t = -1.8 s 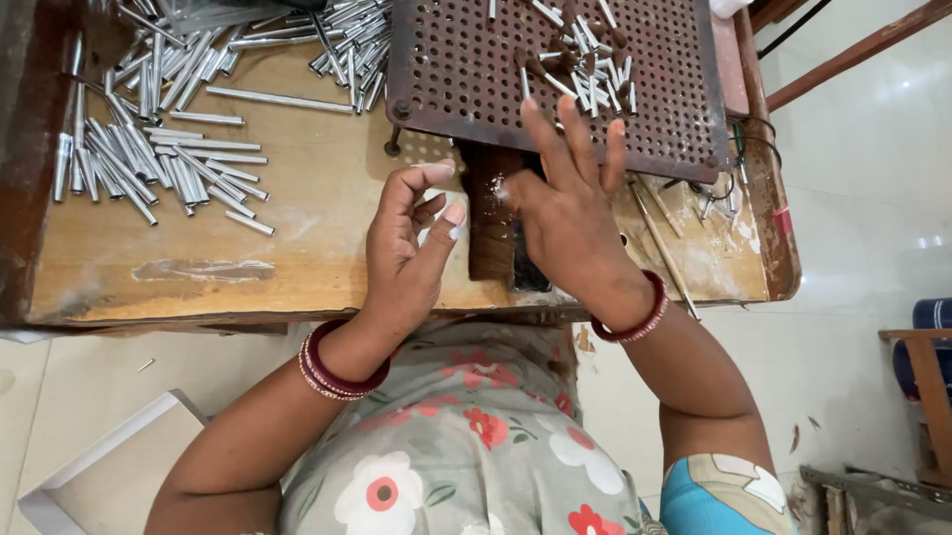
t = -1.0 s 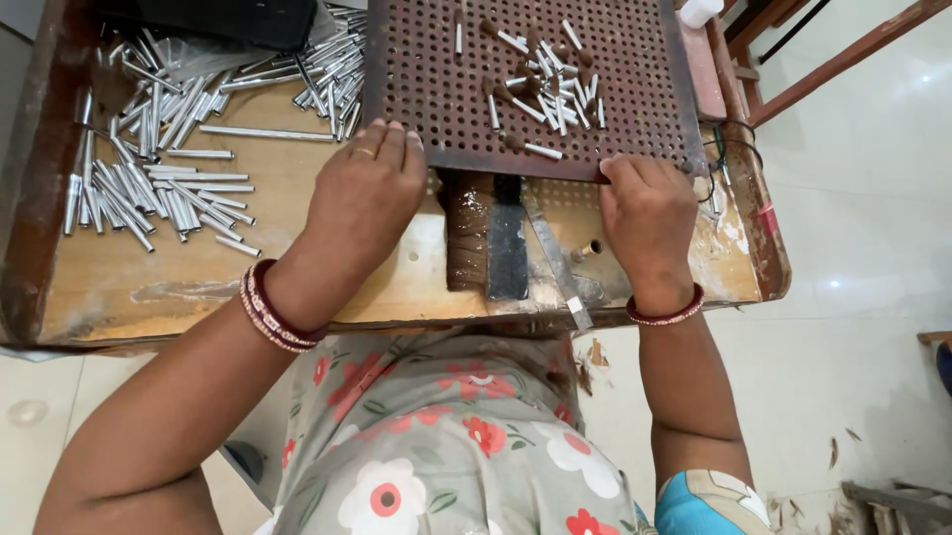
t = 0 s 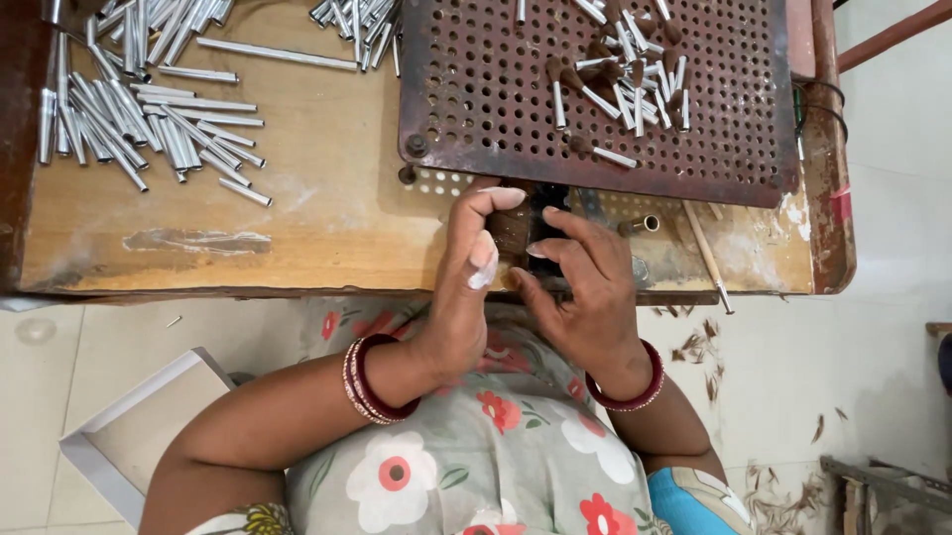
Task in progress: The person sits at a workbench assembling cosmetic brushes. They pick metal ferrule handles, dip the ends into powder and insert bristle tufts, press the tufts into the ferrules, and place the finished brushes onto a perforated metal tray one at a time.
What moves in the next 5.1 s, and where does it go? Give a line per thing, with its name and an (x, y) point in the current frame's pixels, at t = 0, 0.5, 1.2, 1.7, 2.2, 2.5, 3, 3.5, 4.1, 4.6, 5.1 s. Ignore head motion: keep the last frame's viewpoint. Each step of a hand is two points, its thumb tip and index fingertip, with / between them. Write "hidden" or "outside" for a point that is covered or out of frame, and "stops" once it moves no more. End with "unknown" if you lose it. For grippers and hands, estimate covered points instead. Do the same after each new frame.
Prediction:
brown bristle tuft: hidden hidden (563, 242) (572, 286) (667, 229) (660, 229) (650, 229) (640, 229) (645, 226) (644, 225) (668, 227)
left hand: (485, 249)/(513, 204) (465, 244)/(469, 207) (494, 246)/(488, 220) (576, 288)/(558, 294) (616, 244)/(671, 182) (609, 257)/(672, 185) (607, 266)/(679, 189) (586, 226)/(582, 198) (474, 194)/(456, 191) (467, 199)/(446, 187) (519, 227)/(507, 200)
right hand: (519, 274)/(541, 248) (499, 234)/(508, 235) (572, 251)/(592, 237) (578, 302)/(585, 282) (665, 226)/(660, 226) (658, 231)/(654, 229) (646, 254)/(652, 232) (623, 243)/(642, 221) (616, 232)/(644, 231) (609, 236)/(642, 232) (686, 221)/(677, 221)

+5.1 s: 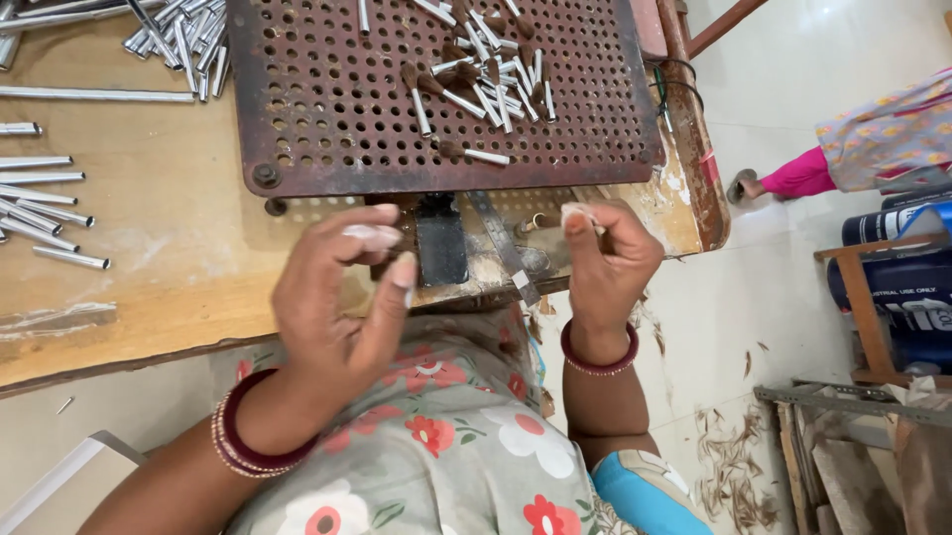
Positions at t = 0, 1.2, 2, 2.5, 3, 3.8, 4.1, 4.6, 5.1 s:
silver metal ferrule: (71, 257) (71, 257) (84, 255) (278, 286) (463, 315) (450, 321) (449, 324) (470, 331) (403, 281)
brown bristle tuft: (562, 221) (538, 296) (549, 285) (499, 294) (500, 307) (497, 316) (491, 312) hidden hidden
thin wooden push stick: (587, 250) (587, 250) (587, 250) (587, 250) (587, 250) (587, 250) (587, 250) (587, 250) (602, 229)
left hand: (401, 256)/(380, 232) (356, 235)/(340, 247) (85, 223)/(96, 226) (300, 292)/(294, 270) (446, 318)/(452, 299) (446, 320)/(447, 304) (449, 322)/(438, 308) (462, 336)/(461, 316) (414, 284)/(408, 278)
right hand: (575, 214)/(570, 214) (556, 299)/(561, 283) (565, 290)/(574, 268) (512, 301)/(513, 280) (525, 308)/(515, 292) (466, 374)/(496, 288) (495, 326)/(508, 293) (495, 368)/(503, 301) (607, 226)/(617, 220)

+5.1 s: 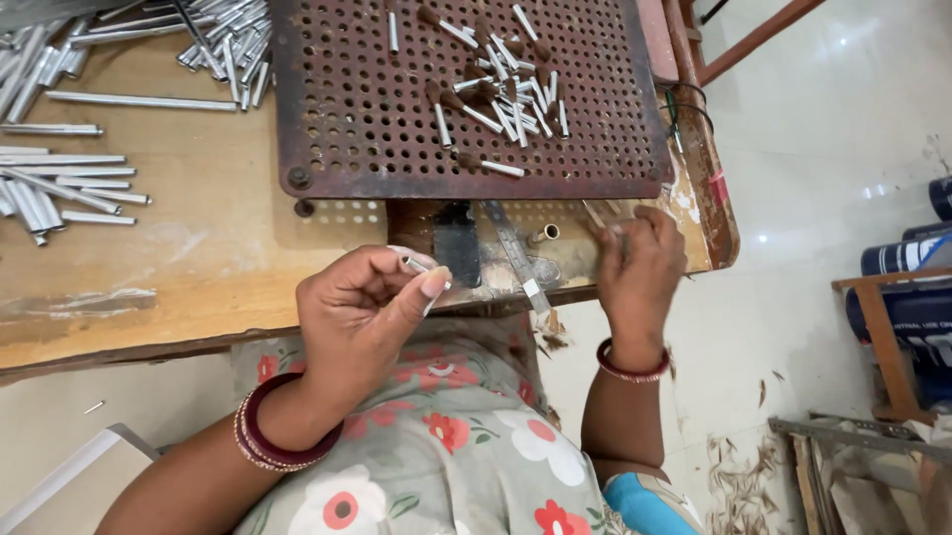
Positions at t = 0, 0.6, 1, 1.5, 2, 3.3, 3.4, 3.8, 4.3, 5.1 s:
silver metal ferrule: (424, 272) (421, 262) (427, 270) (488, 323) (484, 337) (559, 327) (557, 328) (548, 330) (522, 326) (530, 112)
brown bristle tuft: hidden (406, 247) (411, 257) (476, 315) (465, 318) (546, 306) (546, 307) (533, 307) (503, 297) (528, 144)
thin wooden push stick: (607, 235) (489, 302) (576, 248) (598, 239) stops
left hand: (432, 280)/(426, 275) (423, 266)/(427, 261) (431, 278)/(421, 283) (489, 340)/(482, 322) (452, 304)/(456, 309) (499, 364)/(499, 334) (486, 354)/(502, 329) (512, 336)/(505, 329) (488, 328)/(492, 324) (356, 257)/(345, 235)
right hand: (612, 232)/(622, 225) (523, 311)/(534, 302) (593, 267)/(601, 257) (487, 347)/(497, 316) (488, 350)/(499, 329) (563, 331)/(570, 325) (566, 332)/(570, 327) (558, 327)/(572, 326) (492, 342)/(506, 330) (413, 269)/(421, 257)

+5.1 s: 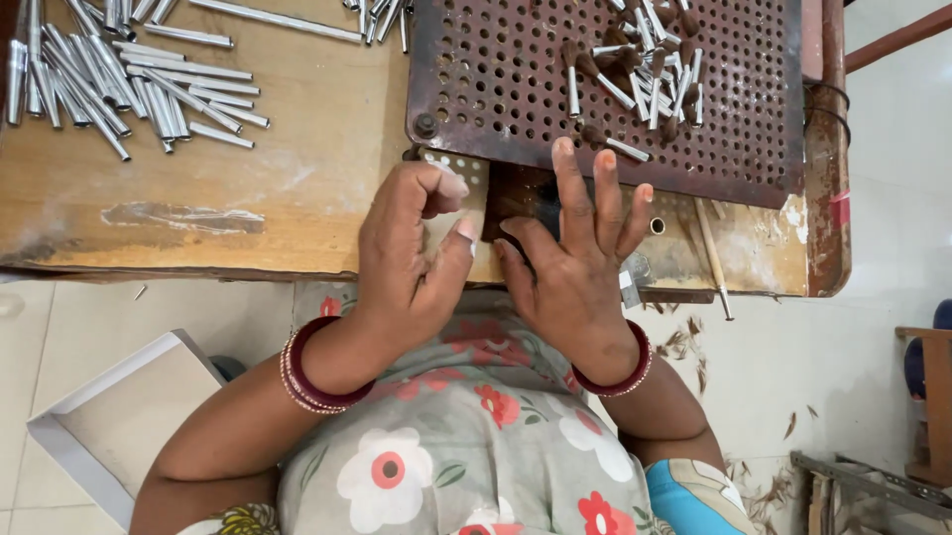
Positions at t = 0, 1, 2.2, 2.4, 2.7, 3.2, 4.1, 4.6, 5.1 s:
brown bristle tuft: hidden (574, 285) (664, 256) (664, 241) hidden hidden (649, 233) (643, 224) (646, 223)
left hand: (462, 220)/(455, 195) (556, 273)/(533, 266) (613, 254)/(603, 251) (628, 255)/(681, 195) (616, 255)/(673, 190) (619, 252)/(641, 201) (463, 196)/(446, 197) (461, 195)/(442, 185) (476, 203)/(458, 191)
right hand: (502, 241)/(511, 231) (574, 282)/(594, 276) (682, 253)/(676, 246) (661, 240)/(658, 236) (650, 242)/(649, 238) (594, 297)/(661, 217) (621, 236)/(650, 225) (612, 234)/(639, 230) (650, 215)/(658, 215)

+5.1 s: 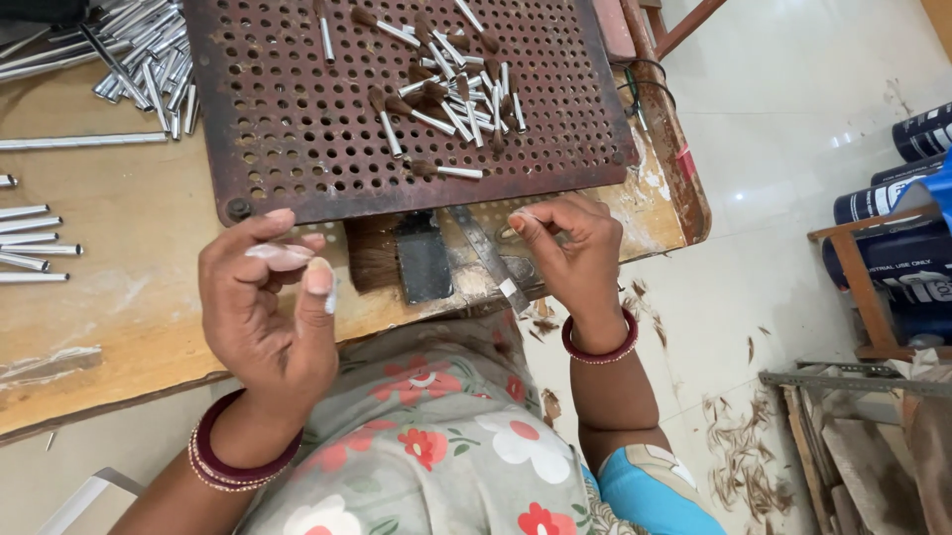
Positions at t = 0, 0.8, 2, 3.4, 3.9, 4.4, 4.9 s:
silver metal ferrule: (33, 276) (33, 276) (53, 256) (451, 316) (431, 312) (446, 323) (414, 310)
brown bristle tuft: (515, 224) (509, 301) (533, 277) (480, 312) (479, 305) (479, 318) hidden
left hand: (314, 265)/(293, 259) (484, 289)/(479, 302) (59, 255)/(44, 250) (441, 322)/(432, 302) (433, 320)/(426, 301) (448, 330)/(440, 311) (426, 327)/(421, 313)
right hand: (515, 216)/(523, 214) (501, 322)/(502, 275) (551, 280)/(560, 260) (496, 311)/(494, 300) (452, 391)/(473, 281) (487, 416)/(485, 285) (509, 272)/(513, 254)

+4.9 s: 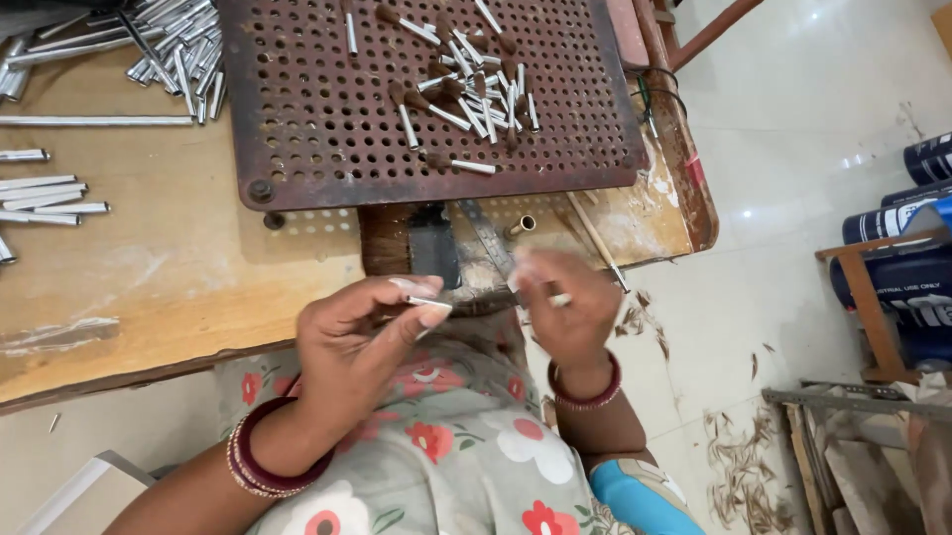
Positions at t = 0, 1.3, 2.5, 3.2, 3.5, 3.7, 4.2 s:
silver metal ferrule: (428, 303) (405, 274) (466, 343) (492, 333) (537, 324) (536, 328) (536, 264)
brown bristle tuft: hidden (377, 257) (445, 325) (470, 317) (526, 304) (524, 305) (512, 245)
thin wooden push stick: (595, 241) (474, 301) (583, 228) stops
left hand: (438, 320)/(434, 306) (399, 276)/(404, 275) (430, 314)/(438, 322) (476, 347)/(472, 331) (489, 388)/(470, 355) (459, 364)/(467, 344) (473, 360)/(459, 344)
right hand: (520, 271)/(524, 255) (510, 309)/(520, 298) (474, 360)/(485, 334) (489, 351)/(513, 333) (545, 334)/(544, 321) (545, 336)/(540, 320) (549, 272)/(550, 258)

